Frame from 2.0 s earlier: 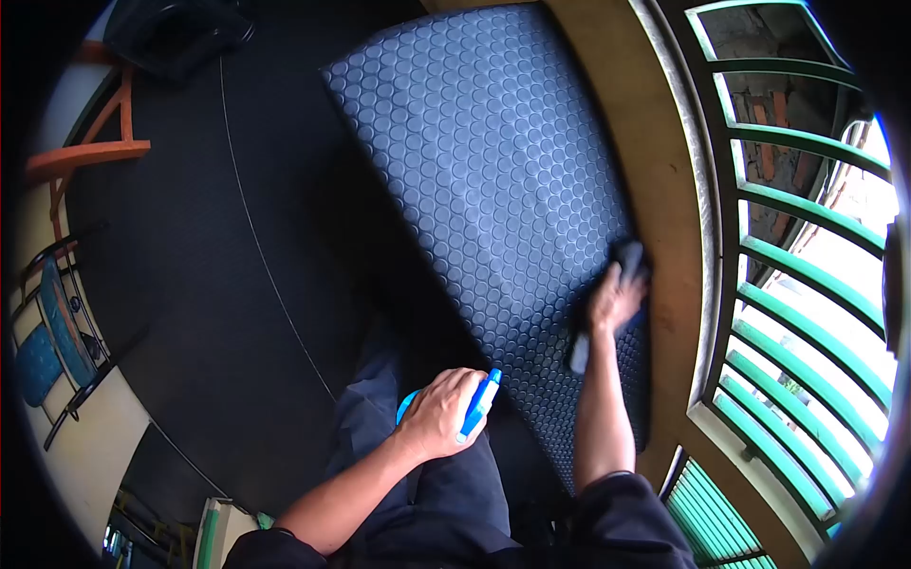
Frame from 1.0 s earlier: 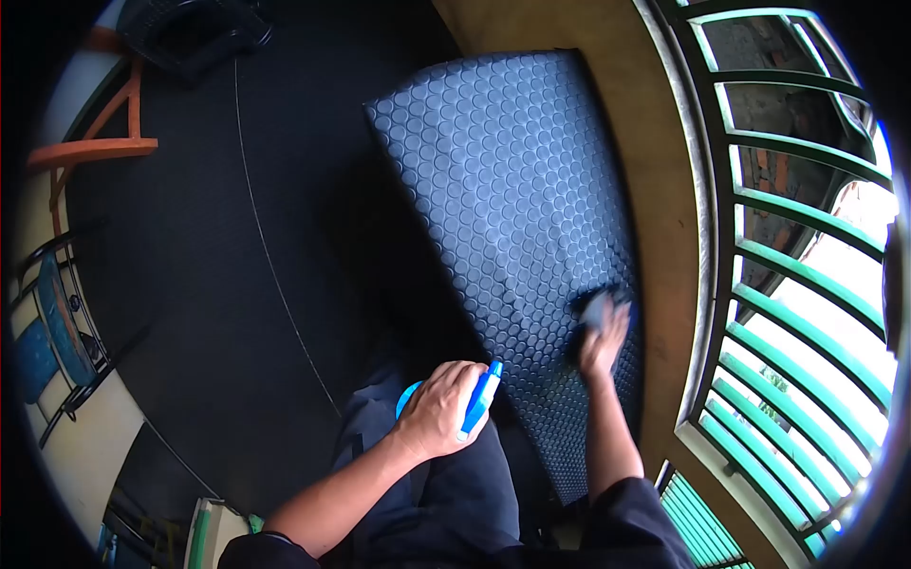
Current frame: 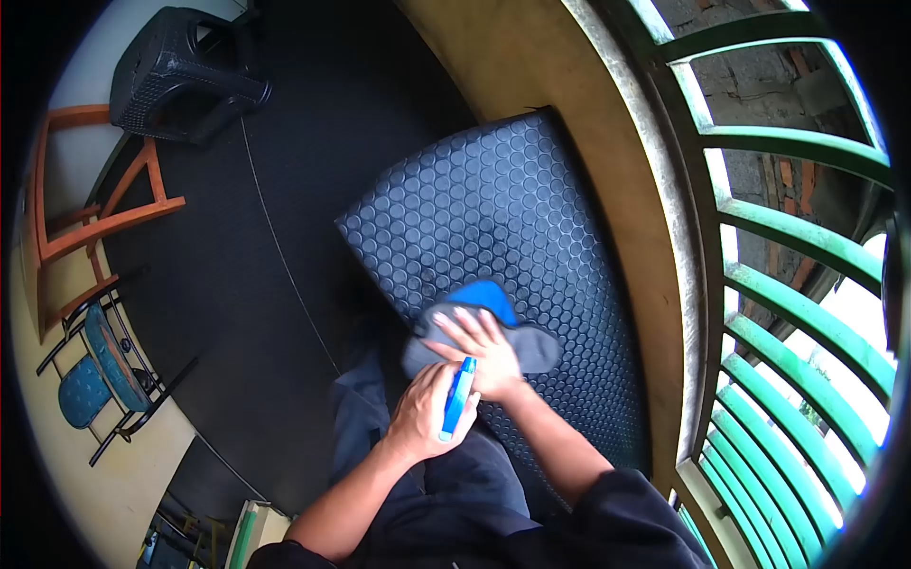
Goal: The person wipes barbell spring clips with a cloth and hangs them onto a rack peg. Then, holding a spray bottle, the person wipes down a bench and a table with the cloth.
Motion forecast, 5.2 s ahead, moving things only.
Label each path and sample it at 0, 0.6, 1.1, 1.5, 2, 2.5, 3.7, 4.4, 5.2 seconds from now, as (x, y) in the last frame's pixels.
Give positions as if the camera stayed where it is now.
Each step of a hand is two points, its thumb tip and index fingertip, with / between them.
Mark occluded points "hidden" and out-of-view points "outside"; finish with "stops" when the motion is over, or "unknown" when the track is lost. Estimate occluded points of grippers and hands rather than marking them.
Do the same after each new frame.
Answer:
blue spray bottle: (455, 403) (410, 363) (355, 344) (320, 328) (303, 327) (283, 329) (437, 462) (468, 510) (533, 519)
grey and blue cloth: (480, 327) (482, 309) (418, 268) (470, 136) (504, 135) (351, 228) (532, 427) (514, 435) (572, 488)
left hand: (473, 396)/(465, 372) (428, 355)/(424, 336) (374, 343)/(367, 307) (334, 329)/(329, 294) (313, 324)/(314, 291) (293, 327)/(289, 294) (443, 465)/(439, 443) (471, 512)/(473, 499) (535, 520)/(537, 510)
right hand: (454, 373)/(433, 345) (457, 355)/(439, 326) (391, 313)/(370, 268) (443, 148)/(458, 112) (483, 134)/(516, 104) (339, 264)/(326, 228) (504, 456)/(501, 442) (489, 438)/(482, 426) (551, 498)/(551, 490)

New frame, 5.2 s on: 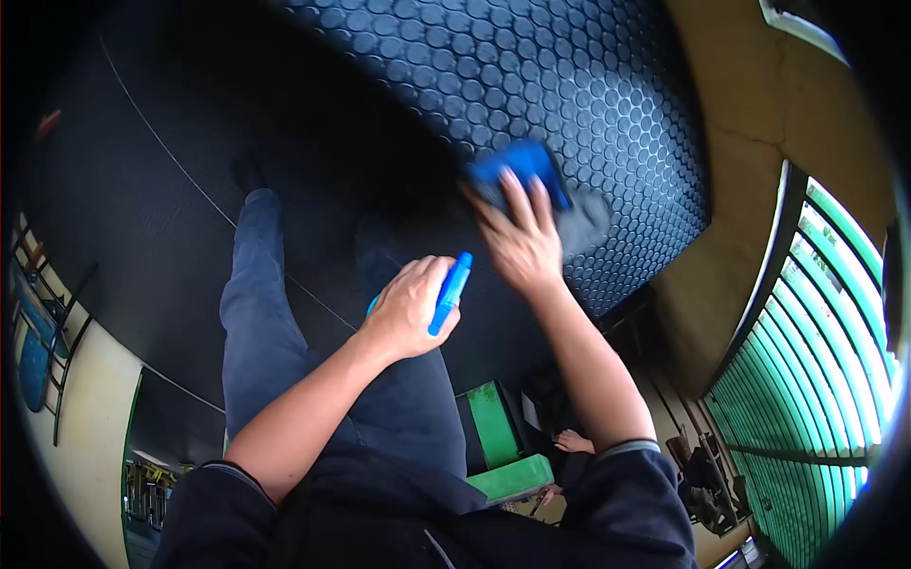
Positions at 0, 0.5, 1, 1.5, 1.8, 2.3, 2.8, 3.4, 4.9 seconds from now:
blue spray bottle: (446, 297) (496, 327) (514, 415) (118, 516) hidden hidden hidden hidden hidden
grey and blue cloth: (538, 196) (574, 320) (528, 344) (365, 296) hidden hidden hidden hidden hidden
left hand: (453, 301)/(451, 264) (503, 332)/(509, 305) (538, 413)/(552, 379) unknown
right hand: (488, 233)/(483, 212) (562, 331)/(565, 324) (530, 357)/(534, 342) (387, 310)/(416, 248) unknown

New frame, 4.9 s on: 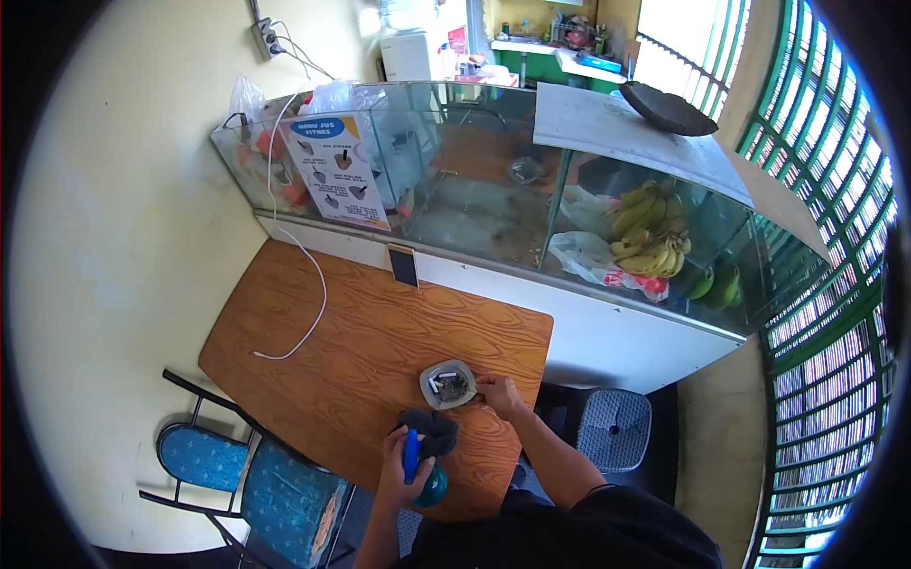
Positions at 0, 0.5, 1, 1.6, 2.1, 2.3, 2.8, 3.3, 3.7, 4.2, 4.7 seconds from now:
blue spray bottle: (420, 471) (451, 460) (578, 398) (715, 299) (697, 309) (580, 377) (414, 520) (501, 451) (500, 442) (463, 487) (430, 509)
grey and blue cloth: (431, 430) (437, 442) (437, 442) (437, 442) (437, 442) (437, 442) (413, 441) (583, 337) (516, 325) (451, 312) (470, 444)
glass ashtray with cigarette butts: (447, 384) (451, 382) (627, 278) (772, 192) stops
left hand: (431, 461)/(417, 439) (464, 450)/(452, 423) (594, 391)/(601, 334) (734, 290)/(744, 228) (718, 298)/(720, 257) (597, 370)/(588, 323) (420, 508)/(399, 491) (512, 436)/(504, 425) (510, 424)/(503, 413) (473, 474)/(461, 462) (442, 498)/(433, 481)
right hand: (474, 386)/(472, 385) (476, 388)/(475, 391) (666, 303)/(657, 281) (793, 221)/(789, 212) (800, 233)/(797, 236) (673, 321)/(676, 312) (414, 451)/(404, 429) (594, 319)/(588, 316) (513, 355)/(519, 327) (457, 333)/(459, 315) (488, 465)/(477, 445)

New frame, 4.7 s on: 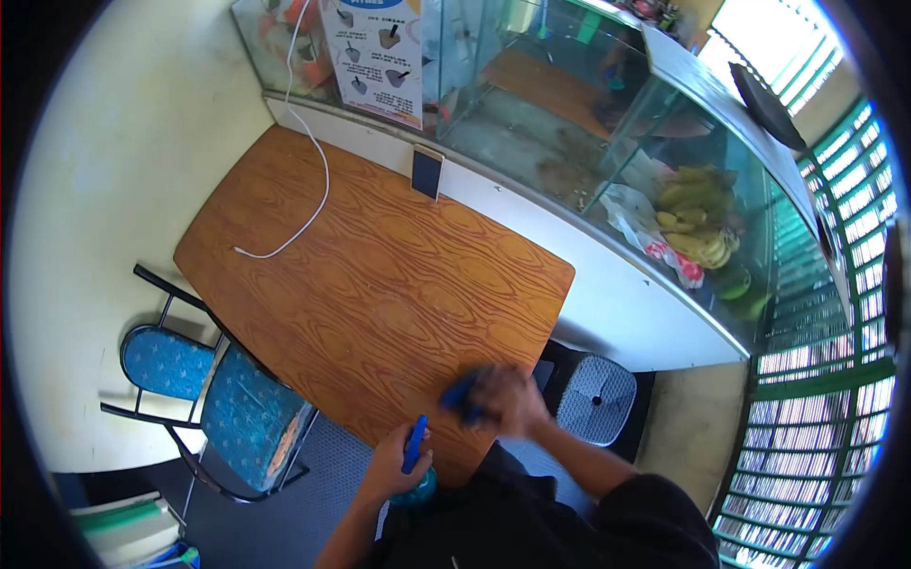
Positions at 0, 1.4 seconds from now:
blue spray bottle: (414, 464) (392, 552)
left hand: (430, 454)/(421, 432) (397, 540)/(382, 527)
right hand: (481, 420)/(474, 395) (460, 379)/(475, 350)

